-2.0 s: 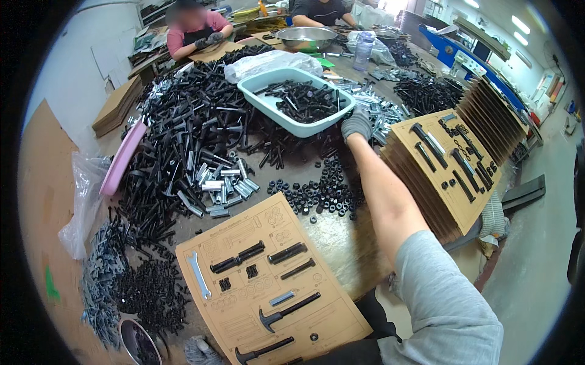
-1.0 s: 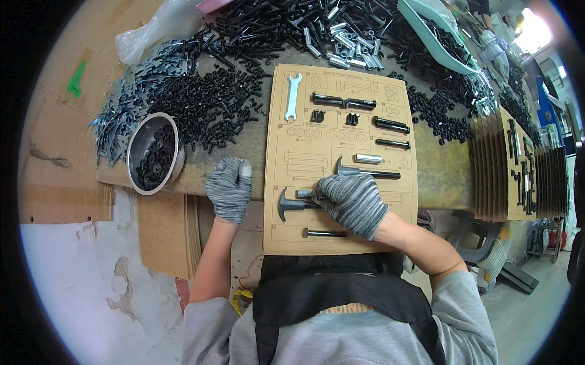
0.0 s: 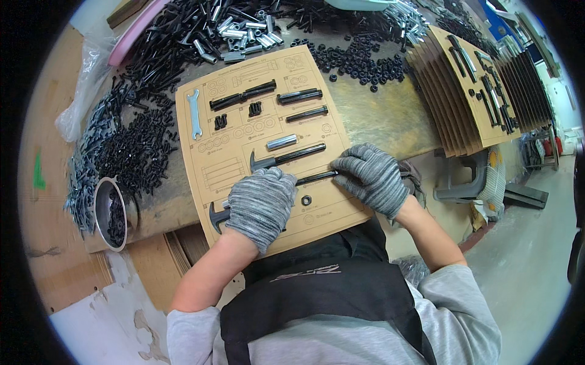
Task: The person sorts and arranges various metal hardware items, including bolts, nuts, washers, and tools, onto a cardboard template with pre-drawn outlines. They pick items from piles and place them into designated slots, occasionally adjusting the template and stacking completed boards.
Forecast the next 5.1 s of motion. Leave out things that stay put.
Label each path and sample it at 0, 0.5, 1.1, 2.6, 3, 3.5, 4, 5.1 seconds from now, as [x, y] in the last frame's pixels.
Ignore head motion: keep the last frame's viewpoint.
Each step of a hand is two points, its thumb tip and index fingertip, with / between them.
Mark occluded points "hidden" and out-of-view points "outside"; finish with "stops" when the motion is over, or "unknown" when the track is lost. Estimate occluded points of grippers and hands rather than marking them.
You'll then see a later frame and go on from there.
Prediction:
black T-shaped bolt: [224, 215] [241, 211] stops
left hand: [294, 191]/[285, 185] [211, 218]/[210, 209] [192, 219]/[187, 207] [307, 92]/[306, 83] [286, 95]/[286, 86] [176, 161]/[177, 153] [332, 79]/[333, 74] [348, 73]/[340, 65]
right hand: [338, 180]/[338, 166] [295, 209]/[295, 194] [359, 97]/[360, 93] [370, 89]/[371, 81] [373, 95]/[379, 90] [325, 138]/[324, 129] [364, 89]/[366, 84] [356, 82]/[361, 79]

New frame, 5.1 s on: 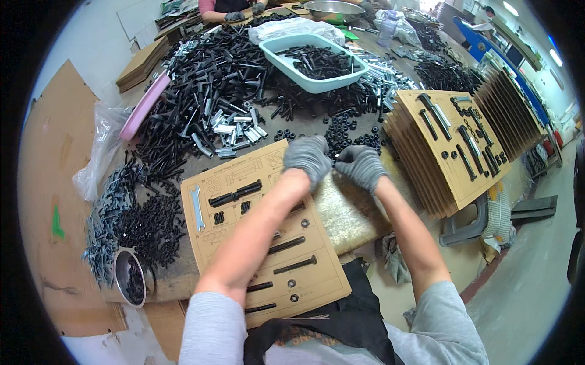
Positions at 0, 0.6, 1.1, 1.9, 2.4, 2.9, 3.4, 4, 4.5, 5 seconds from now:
four black nuts: [331, 161] [274, 158] stops
pair of black nuts: hidden hidden hidden hidden [338, 149] [283, 171] hidden hidden [279, 177] [279, 177]
left hand: [326, 158]/[319, 151] [269, 170]/[270, 151] [274, 170]/[269, 154] [168, 250]/[166, 243] [175, 257]/[174, 250] [178, 256]/[177, 250] [174, 253]/[175, 246] [173, 245]/[172, 238] [185, 277]/[173, 268] [182, 265]/[178, 260]
right hand: [336, 165]/[341, 159] [286, 161]/[286, 153] [281, 164]/[283, 150] [349, 161]/[353, 153] [335, 152]/[339, 148] [287, 176]/[285, 167] [270, 183]/[268, 172] [339, 176]/[335, 168] [371, 171]/[374, 161] [343, 193]/[341, 172]

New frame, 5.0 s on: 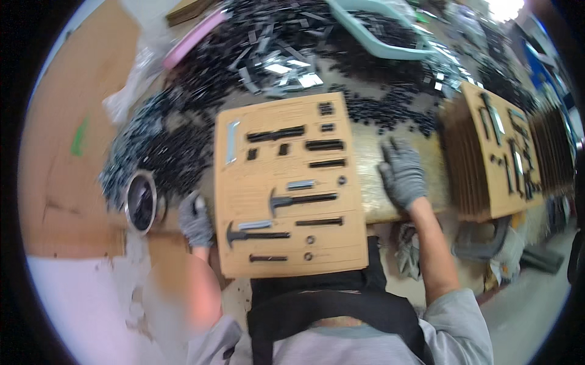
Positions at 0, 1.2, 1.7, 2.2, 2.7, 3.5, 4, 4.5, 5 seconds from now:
four black nuts: hidden [384, 155] [374, 147] [318, 156] [249, 169] [236, 174] stops
left hand: [198, 200]/[195, 194] [383, 159]/[377, 153] [372, 160]/[367, 141] [388, 154]/[385, 149] [236, 175]/[237, 166] [206, 177]/[204, 164] [156, 197]/[155, 193] [160, 195]/[156, 187] [141, 186]/[142, 182]
right hand: [383, 164]/[386, 143] [393, 153]/[397, 153] [380, 142]/[379, 138] [391, 160]/[394, 157] [269, 170]/[275, 164] [269, 173]/[267, 158] [319, 166]/[317, 159] [345, 173]/[344, 166] [368, 163]/[368, 157]

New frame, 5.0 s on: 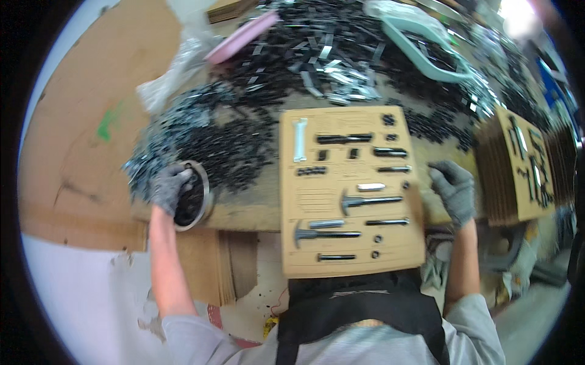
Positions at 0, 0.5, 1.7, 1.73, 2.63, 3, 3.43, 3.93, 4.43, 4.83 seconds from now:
bunch of dark flat washers: [186, 175] [368, 168] [350, 167] [350, 167] [346, 168] [347, 168] [356, 167] stops
left hand: [189, 172]/[191, 168] [360, 169]/[358, 163] [312, 169]/[324, 166] [315, 168]/[327, 167] [334, 180]/[333, 173] [336, 180]/[335, 173] [347, 180]/[346, 173] [351, 181]/[351, 172] [335, 111]/[332, 107] [203, 153]/[203, 145]
right hand: [432, 171]/[430, 167] [386, 173]/[383, 165] [359, 175]/[356, 162] [360, 176]/[356, 164] [358, 181]/[352, 169] [369, 169]/[367, 158] [369, 183]/[367, 170] [372, 181]/[370, 167] [386, 164]/[383, 148] [419, 163]/[416, 153]

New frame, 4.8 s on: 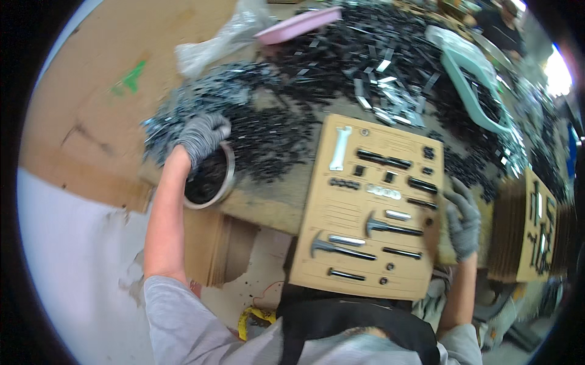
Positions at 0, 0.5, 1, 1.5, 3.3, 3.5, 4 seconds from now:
bunch of black ring washers: hidden hidden [212, 166] [338, 130] [364, 136] stops
left hand: [231, 134]/[232, 125] [216, 174]/[215, 163] [213, 167]/[211, 163] [331, 130]/[325, 129] [357, 139]/[355, 132] [356, 137]/[355, 128] [284, 246]/[279, 247]
right hand: [446, 203]/[446, 192] [451, 203]/[447, 194] [455, 207]/[452, 199] [444, 173]/[441, 166] [367, 140]/[370, 137] [382, 129]/[386, 127] [437, 139]/[437, 137]

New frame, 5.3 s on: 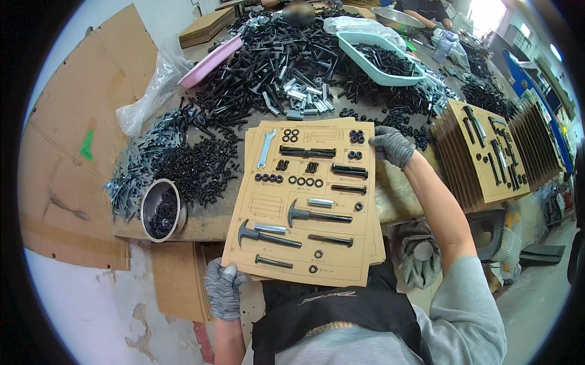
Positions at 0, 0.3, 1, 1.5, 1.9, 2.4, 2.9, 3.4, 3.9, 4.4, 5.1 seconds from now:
printed cardboard template: [306, 196] [321, 169] [477, 128] [492, 146] [486, 147] [496, 151] stops
silver metal sleeve: [270, 228] [266, 192] [449, 99] [478, 117] [472, 119] [487, 125] stops
long black hex bolt: [330, 240] [338, 221] [475, 157] [490, 164] [486, 164] [502, 166] stops
black T-shaped bolt: [268, 238] [261, 203] [446, 100] [475, 117] [470, 117] [483, 124] stops
black hex nut: [314, 268] [308, 254] [453, 153] [474, 153] [470, 152] [489, 157] stops
black hex nut: [358, 206] [379, 190] [501, 167] [509, 182] [505, 182] [518, 183] stops
four black nuts: [356, 137] [396, 114] [532, 144] [537, 173] [532, 174] [532, 177] [532, 177] hidden hidden hidden hidden
pair of black nuts: [356, 155] [390, 132] [525, 148] [530, 173] [525, 175] [528, 177] [528, 177] hidden hidden hidden hidden
four black nuts: [270, 178] [281, 137] [473, 88] [498, 117] [493, 120] [502, 123] [502, 123] hidden hidden hidden hidden
bunch of dark flat washers: [306, 182] [321, 148] [488, 117] [506, 142] [501, 143] [509, 145] stops
bunch of black ring washers: [291, 135] [321, 97] [504, 97] [521, 131] [516, 134] stops
left hand: [232, 263]/[230, 259] [208, 223]/[208, 216] [394, 74]/[392, 73] [441, 87]/[441, 85] [437, 89]/[438, 88] [416, 96]/[414, 93] [328, 160]/[326, 157] [327, 169]/[327, 165] [279, 148]/[278, 143] [278, 155]/[279, 149] [269, 163]/[267, 152]
right hand: [369, 138]/[365, 132] [399, 121]/[394, 116] [527, 151]/[527, 150] [533, 179]/[534, 179] [526, 180]/[528, 179] [536, 192]/[535, 192] [406, 110]/[401, 104] [405, 119]/[403, 113] [302, 150]/[298, 144] [303, 161]/[305, 153] [391, 101]/[401, 96]

